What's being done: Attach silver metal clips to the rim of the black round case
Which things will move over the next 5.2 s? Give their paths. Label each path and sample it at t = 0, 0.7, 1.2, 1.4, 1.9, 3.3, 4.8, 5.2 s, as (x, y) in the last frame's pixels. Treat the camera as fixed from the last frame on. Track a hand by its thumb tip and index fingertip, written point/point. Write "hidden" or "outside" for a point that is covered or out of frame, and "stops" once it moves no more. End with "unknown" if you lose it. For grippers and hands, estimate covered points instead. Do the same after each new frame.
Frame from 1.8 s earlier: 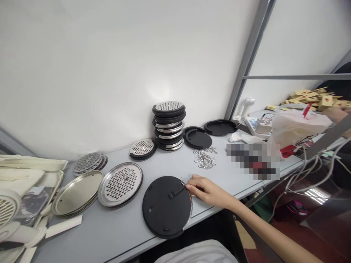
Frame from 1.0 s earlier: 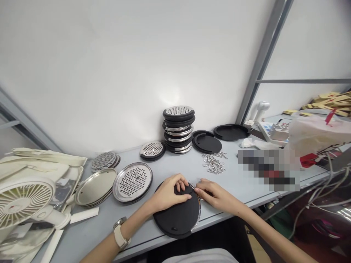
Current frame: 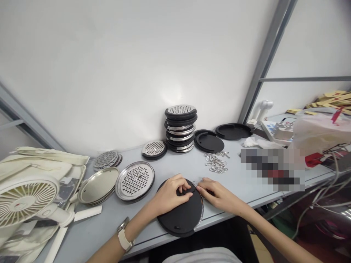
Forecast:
silver metal clip: (195, 186) (199, 178) (197, 179) (197, 180) (198, 185) (194, 186) stops
right hand: (197, 188)/(206, 200) (200, 184)/(207, 192) (201, 181)/(202, 181) (201, 181)/(201, 183) (201, 185)/(203, 189) (196, 187)/(202, 198) stops

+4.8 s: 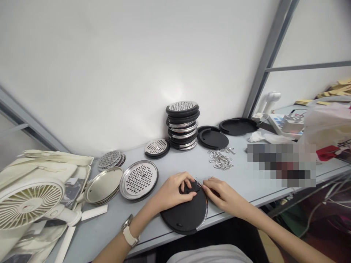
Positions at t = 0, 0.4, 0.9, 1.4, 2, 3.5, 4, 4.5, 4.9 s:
left hand: (196, 195)/(195, 184) (195, 195)/(196, 186) (197, 195)/(200, 183) (197, 195)/(201, 184) (197, 196)/(201, 186) (198, 196)/(203, 186) (198, 196)/(203, 186) (197, 195)/(203, 187) (196, 196)/(200, 185)
right hand: (202, 186)/(209, 198) (203, 187)/(208, 198) (202, 187)/(207, 199) (202, 188)/(208, 199) (202, 189)/(211, 200) (203, 192)/(214, 203) (203, 191)/(215, 201) (204, 187)/(217, 198) (202, 191)/(212, 202)

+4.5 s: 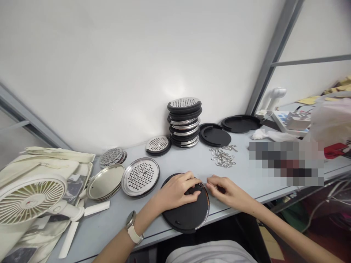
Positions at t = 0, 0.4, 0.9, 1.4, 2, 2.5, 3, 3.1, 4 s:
right hand: (206, 185)/(219, 195) (205, 188)/(214, 199) (206, 190)/(218, 198) (207, 185)/(219, 194) (204, 186)/(213, 196) (206, 187)/(218, 197) (205, 186)/(213, 196) (204, 186)/(211, 197) (207, 191)/(218, 200)

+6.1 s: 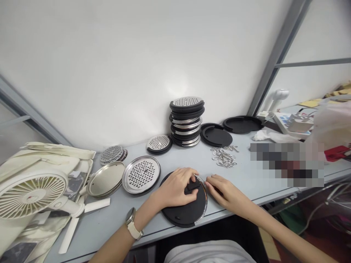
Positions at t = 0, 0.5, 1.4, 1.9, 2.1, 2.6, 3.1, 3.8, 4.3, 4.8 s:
left hand: (196, 191)/(200, 178) (196, 189)/(203, 174) (197, 189)/(207, 178) (197, 188)/(206, 181) (196, 188)/(206, 179) (196, 188)/(204, 180) (197, 188)/(205, 173) (196, 189)/(203, 183) (197, 188)/(205, 184) (197, 188)/(205, 175)
right hand: (207, 183)/(211, 193) (206, 186)/(212, 197) (205, 187)/(208, 192) (211, 176)/(212, 182) (212, 174)/(212, 180) (212, 176)/(213, 181) (211, 177)/(211, 183) (212, 179)/(213, 184) stops

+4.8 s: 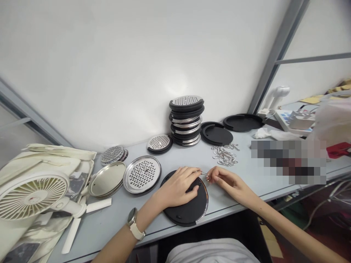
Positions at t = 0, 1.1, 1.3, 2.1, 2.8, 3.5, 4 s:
silver metal clip: (206, 175) (205, 181) (205, 180) (203, 181) stops
right hand: (213, 176)/(215, 182) (207, 183)/(209, 188) (208, 183)/(212, 189) (206, 182)/(212, 191) (207, 183)/(211, 192) stops

